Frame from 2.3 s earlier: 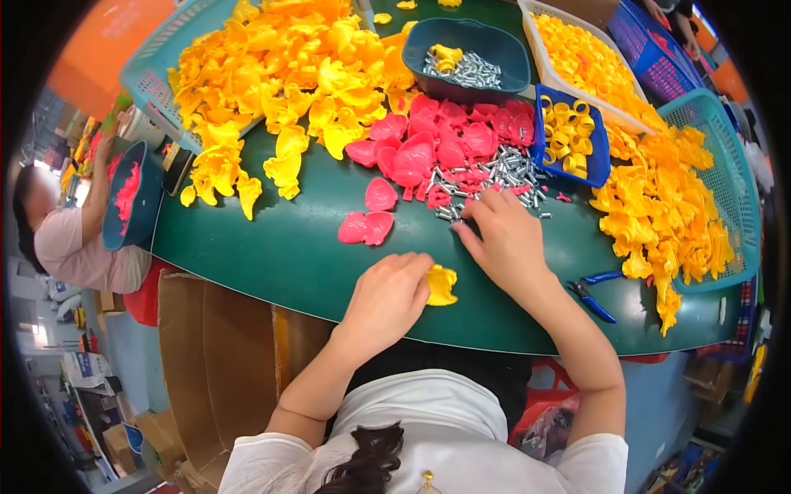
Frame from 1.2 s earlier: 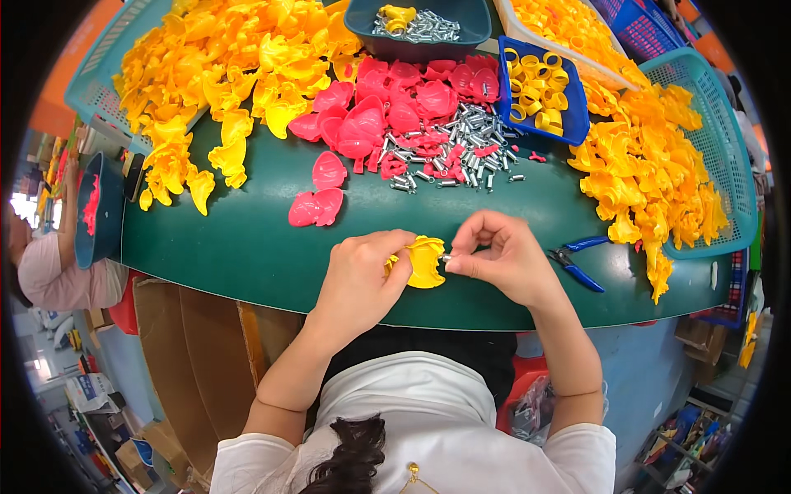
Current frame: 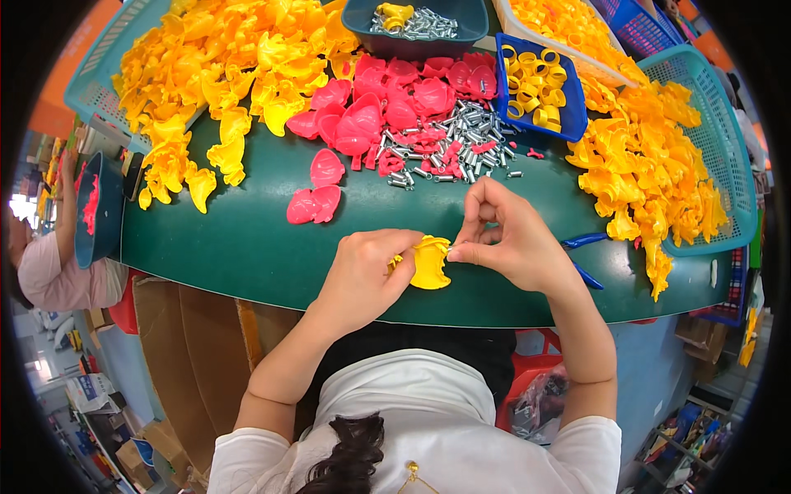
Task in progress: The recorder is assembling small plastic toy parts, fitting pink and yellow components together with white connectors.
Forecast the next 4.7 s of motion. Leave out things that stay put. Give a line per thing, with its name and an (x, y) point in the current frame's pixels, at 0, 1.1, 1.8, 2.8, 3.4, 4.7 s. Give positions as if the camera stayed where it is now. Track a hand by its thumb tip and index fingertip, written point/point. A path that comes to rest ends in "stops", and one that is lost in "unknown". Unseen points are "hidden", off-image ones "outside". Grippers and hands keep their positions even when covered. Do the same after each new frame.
yellow toy body half: (428, 262) (418, 254) (436, 249) (437, 247) (424, 249) (431, 251)
small metal spring: (449, 251) (449, 241) (445, 224) (448, 223) (455, 266) (462, 274)
small pink toy spine strip: hidden hidden (477, 221) (452, 244) (431, 276) (439, 280)
left hand: (411, 256)/(420, 241) (429, 273)/(419, 239) (427, 280)/(429, 268) (428, 278)/(436, 265) (419, 283)/(427, 266) (418, 287)/(434, 266)
right hand: (451, 259)/(474, 226) (463, 211)/(460, 194) (495, 241)/(482, 225) (462, 269)/(455, 253) (545, 168)/(545, 155) (484, 66)/(480, 61)

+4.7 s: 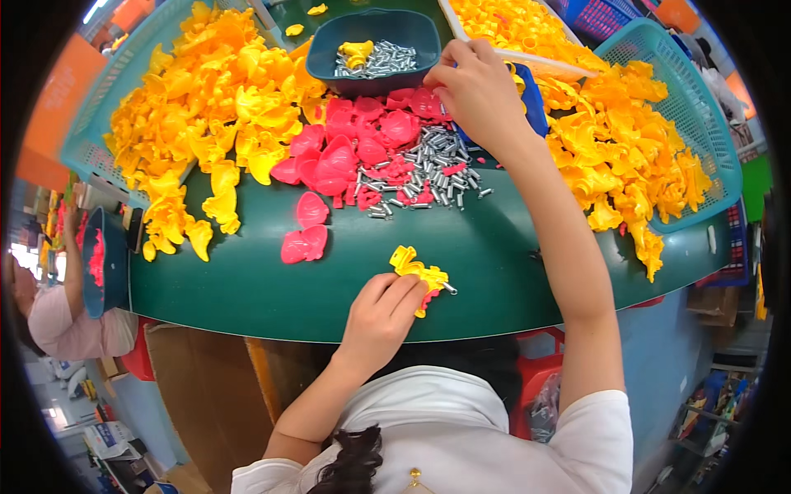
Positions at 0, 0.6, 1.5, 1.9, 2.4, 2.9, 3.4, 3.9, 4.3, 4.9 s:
yellow toy body half: (418, 272) (416, 274) (413, 274) (412, 275) (413, 275) (412, 271) (440, 351) (459, 288) (433, 287) (418, 291)
small metal spring: (450, 289) (448, 289) hidden hidden hidden hidden hidden (444, 251) (406, 280) (409, 307)
small pink toy spine strip: (429, 298) (426, 302) (431, 301) (431, 302) (431, 302) (433, 300) (449, 284) (467, 266) (427, 271) (419, 280)
pink toy belly shell: hidden hidden (429, 262) (428, 268) (426, 269) (426, 267) (428, 330) (435, 286) (424, 310) (429, 319)
matching yellow toy body half: hidden hidden hidden hidden hidden hidden hidden (592, 194) (468, 262) (444, 287)
left hand: (411, 307)/(422, 285) (408, 307)/(420, 288) (413, 311)/(422, 288) (411, 309)/(422, 289) (414, 309)/(424, 289) (415, 307)/(424, 286) (403, 300)/(453, 312) (419, 278)/(455, 258) (412, 310)/(426, 260) (429, 334)/(415, 251)
right hand: (443, 89)/(438, 86) (436, 102)/(426, 93) (436, 261)/(442, 260) (437, 265)/(443, 262) (435, 269)/(439, 264) (444, 273)/(442, 262) (457, 332)/(438, 315) (579, 198)/(599, 171) (479, 300)/(480, 259) (460, 311)/(457, 277)

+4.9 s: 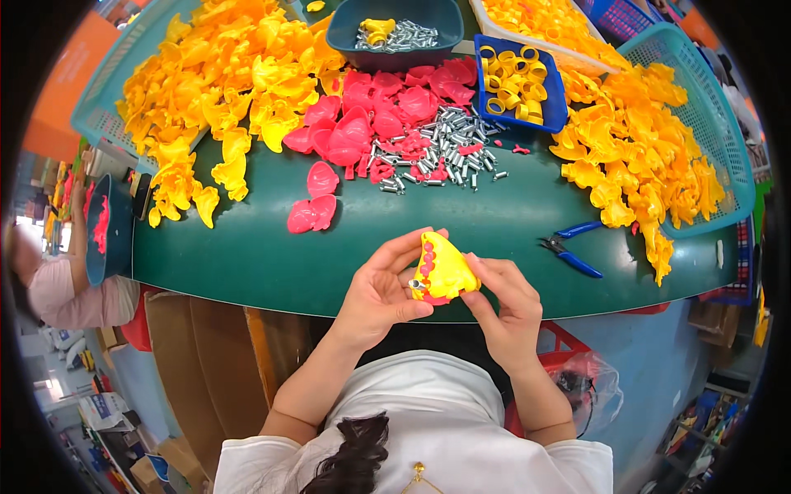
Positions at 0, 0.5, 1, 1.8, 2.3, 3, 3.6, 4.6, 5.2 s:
yellow toy body half: (425, 269) (427, 281) (420, 267) (425, 272) (421, 274) (386, 217) (403, 242) (407, 253) (423, 255)
small metal spring: (415, 285) (439, 299) (389, 275) (386, 274) (386, 286) (386, 262) hidden (383, 279) (417, 271)
small pink toy spine strip: (428, 258) (439, 269) (411, 259) hidden hidden hidden hidden hidden (440, 256)
pink toy belly shell: (435, 299) hidden hidden hidden hidden (400, 238) (405, 261) (423, 288) (410, 285)
matching yellow toy body half: (452, 268) (453, 282) (434, 274) (425, 291) (423, 290) (411, 206) (402, 231) (409, 262) (434, 266)
yellow plastic ring: hidden hidden hidden hidden hidden hidden (439, 229) (447, 270) hidden
left hand: (434, 315)/(425, 229) (439, 322)/(434, 237) (438, 294)/(425, 232) (426, 321)/(425, 238) (422, 322)/(424, 258) (356, 222)/(410, 206) (376, 246)/(415, 227) (417, 289)/(427, 243) (431, 286)/(413, 230)
right hand: (467, 294)/(466, 258) (447, 314)/(452, 265) (439, 309)/(455, 248) (427, 319)/(449, 266) (431, 322)/(445, 277) (511, 111)/(508, 106) (452, 248)/(431, 202) (453, 292)/(448, 259) (427, 294)/(425, 231)

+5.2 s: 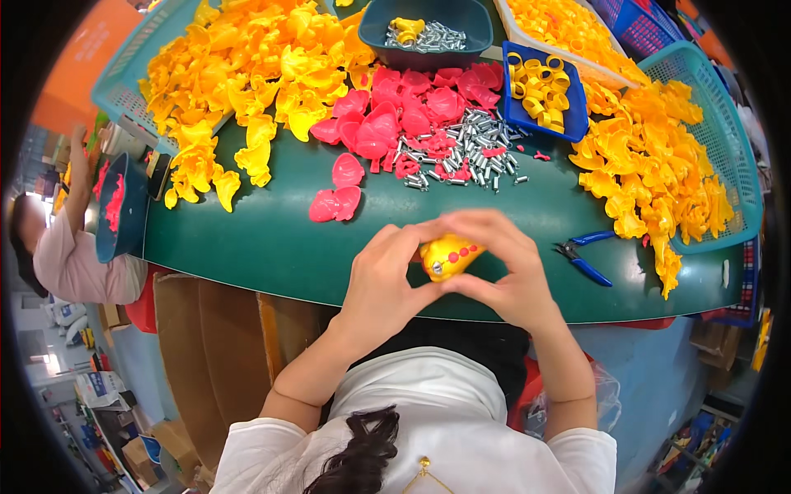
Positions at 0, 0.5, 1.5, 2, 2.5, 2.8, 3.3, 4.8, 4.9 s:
yellow toy body half: (253, 162) (253, 162) (253, 162) (429, 251) (437, 269) (431, 262) (428, 259) (439, 268) (439, 267)
pink toy belly shell: (347, 170) (347, 170) (423, 200) (461, 216) (467, 240) (451, 243) (436, 254) (444, 256) (445, 255)
left hand: (450, 283)/(436, 226) (445, 297)/(444, 244) (250, 209)/(242, 191) (409, 273)/(411, 263) (424, 290)/(432, 275) (431, 289)/(436, 272) stops
right hand: (446, 289)/(450, 227) (447, 299)/(449, 255) (354, 173)/(337, 165) (476, 214)/(472, 200) (479, 241)/(485, 235) (465, 243)/(470, 237) (451, 259)/(457, 257) (470, 269)/(454, 247) (473, 272)/(454, 247)

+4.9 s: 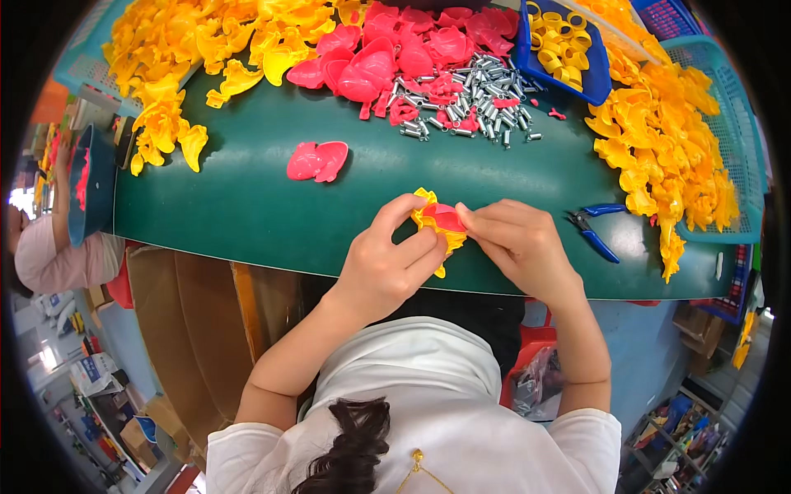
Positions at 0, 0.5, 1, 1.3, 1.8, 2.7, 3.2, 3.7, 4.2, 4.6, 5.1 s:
yellow toy body half: (438, 231) (437, 247) (447, 200) (454, 201) (455, 204) (457, 205) (453, 195) (453, 195) (453, 206) (451, 201) (451, 186)
pink toy belly shell: (445, 217) (432, 225) (426, 186) (431, 188) (432, 190) (441, 193) (437, 194) (436, 194) (438, 196) (427, 188) (445, 162)
small pink toy spine strip: hidden hidden (481, 122) (469, 196) (473, 191) (463, 196) (451, 202) (448, 201) (459, 195) (455, 194) (464, 202)
left hand: (429, 251)/(440, 236) (420, 265)/(433, 247) (427, 230)/(439, 202) (430, 230)/(438, 207) (431, 231)/(438, 207) (432, 234)/(442, 210) (436, 232)/(437, 213) (433, 231)/(436, 212) (433, 234)/(438, 207) (426, 230)/(434, 205) (434, 219)/(446, 200)
right hand: (475, 237)/(456, 208) (466, 221)/(454, 196) (496, 127)/(504, 125) (483, 206)/(472, 180) (480, 207)/(481, 196) (472, 216)/(472, 208) (465, 217)/(467, 207) (461, 214)/(469, 210) (469, 209)/(472, 203) (469, 214)/(465, 196) (468, 211)/(467, 190)

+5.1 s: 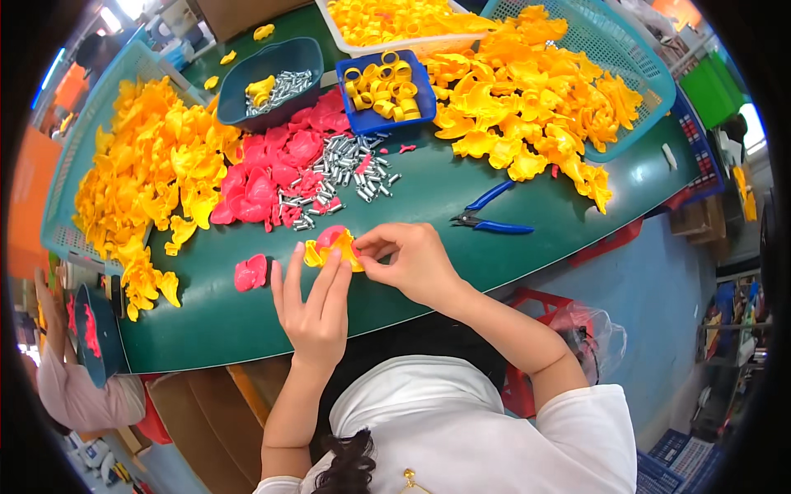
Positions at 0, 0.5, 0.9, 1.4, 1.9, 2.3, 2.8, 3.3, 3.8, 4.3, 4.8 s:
yellow toy body half: (336, 253) (364, 284) (360, 280) (359, 290) (359, 296) (365, 308) (368, 306) (346, 289) (339, 292) (338, 298) (345, 292)
pink toy belly shell: (330, 237) (343, 285) (338, 285) (337, 294) (340, 297) (347, 301) (340, 306) (342, 312) (358, 308) (358, 317) (368, 316)
small pink toy spine strip: (361, 258) (368, 262) (363, 257) (367, 271) (371, 280) (378, 291) (379, 284) (334, 276) (337, 278) (342, 283) (348, 280)
small metal spring: hidden hidden hidden hidden (352, 270) (354, 275) (351, 274) (315, 290) (339, 304) (351, 308) (357, 296)
matching yellow toy body half: hidden hidden hidden (441, 155) (441, 155) (441, 155) (458, 152) (383, 229) (350, 270) (334, 288) (342, 285)
left hand: (340, 281)/(341, 264) (327, 279)/(359, 256) (315, 277)/(355, 251) (306, 283)/(356, 259) (311, 287)/(357, 265) (320, 288)/(372, 276) (314, 289)/(362, 280) (316, 308)/(342, 253) (346, 321)/(327, 253) (360, 329)/(329, 259) (356, 317)/(338, 261)
right hand: (366, 263)/(358, 248) (404, 244)/(395, 225) (443, 170)/(439, 154) (369, 194)/(368, 187) (358, 273)/(358, 264) (360, 276)/(360, 264) (447, 177)/(447, 154) (421, 233)/(420, 206) (380, 301)/(364, 249) (367, 317)/(351, 267) (374, 328)/(346, 268)

